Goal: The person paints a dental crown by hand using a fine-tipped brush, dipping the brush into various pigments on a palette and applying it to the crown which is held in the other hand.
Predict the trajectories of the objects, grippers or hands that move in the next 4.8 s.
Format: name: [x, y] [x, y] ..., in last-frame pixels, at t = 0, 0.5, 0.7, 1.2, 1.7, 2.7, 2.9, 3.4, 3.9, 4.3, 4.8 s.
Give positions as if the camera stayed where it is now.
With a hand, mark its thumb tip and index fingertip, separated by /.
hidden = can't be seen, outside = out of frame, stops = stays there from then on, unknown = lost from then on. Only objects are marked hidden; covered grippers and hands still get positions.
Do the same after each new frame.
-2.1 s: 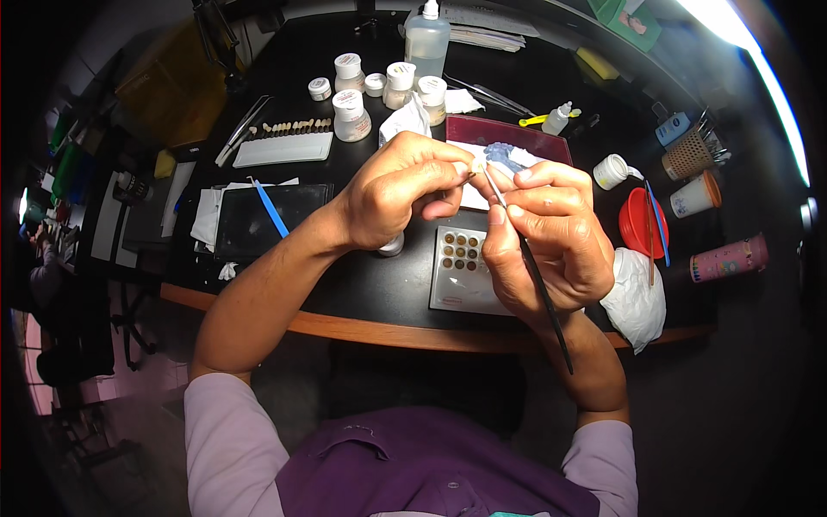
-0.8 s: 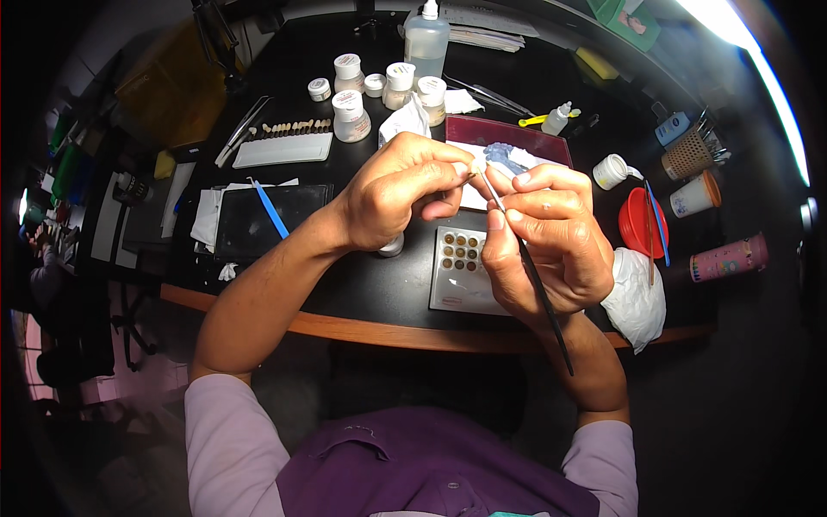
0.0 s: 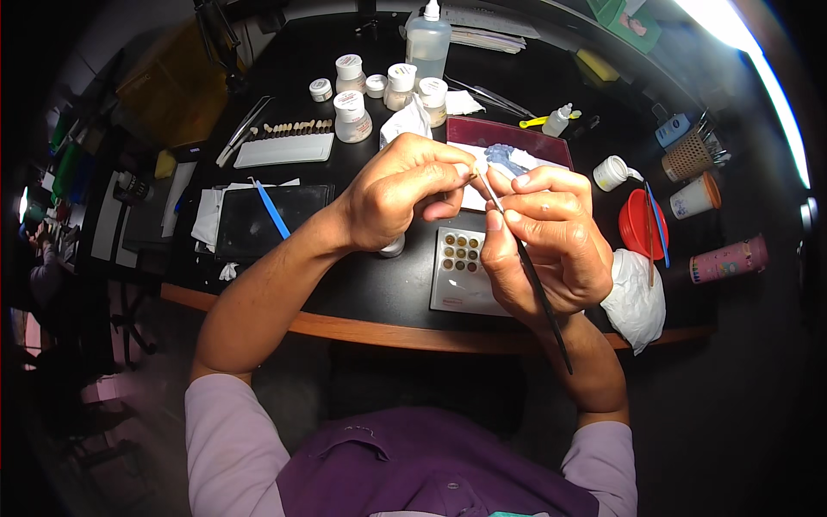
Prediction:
right hand: [487, 214]/[510, 220] [487, 212]/[509, 221] [488, 212]/[510, 221] [489, 211]/[511, 220] [492, 215]/[515, 223] [494, 227]/[516, 233] [492, 230]/[515, 235] [486, 228]/[510, 230] [487, 226]/[510, 229] [492, 226]/[517, 234] [495, 224]/[517, 232]

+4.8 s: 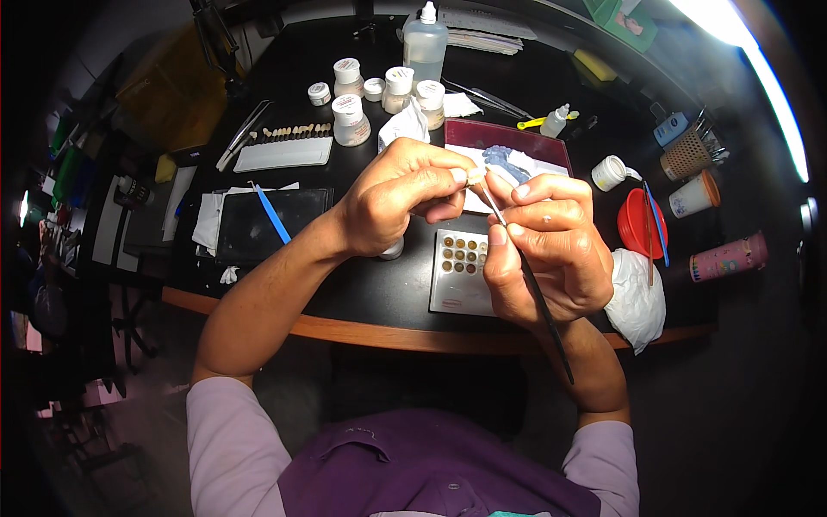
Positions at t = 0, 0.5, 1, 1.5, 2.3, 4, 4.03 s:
fine-tipped black paintbrush: [530, 278] [536, 275] [536, 255] [534, 247] [570, 250] [520, 254] [520, 253]
metal locking tweezers: hidden [456, 188] [449, 183] [445, 196] [366, 150] [286, 63] [287, 61]
white dental crown: [476, 174] [479, 165] [481, 138] [479, 133] [395, 117] [295, 48] [296, 48]
small white-lidded glaze jar: [390, 249] [390, 249] [390, 249] [390, 249] [390, 249] [320, 95] [322, 94]
left hand: [458, 175]/[488, 200] [459, 173]/[496, 198] [463, 147]/[498, 192] [460, 149]/[493, 187] [390, 182]/[397, 155] [313, 95]/[296, 70] [313, 95]/[297, 71]
right hand: [493, 225]/[514, 233] [498, 222]/[521, 230] [494, 193]/[520, 204] [500, 186]/[517, 190] [536, 189]/[559, 192] [481, 196]/[488, 198] [481, 197]/[488, 198]

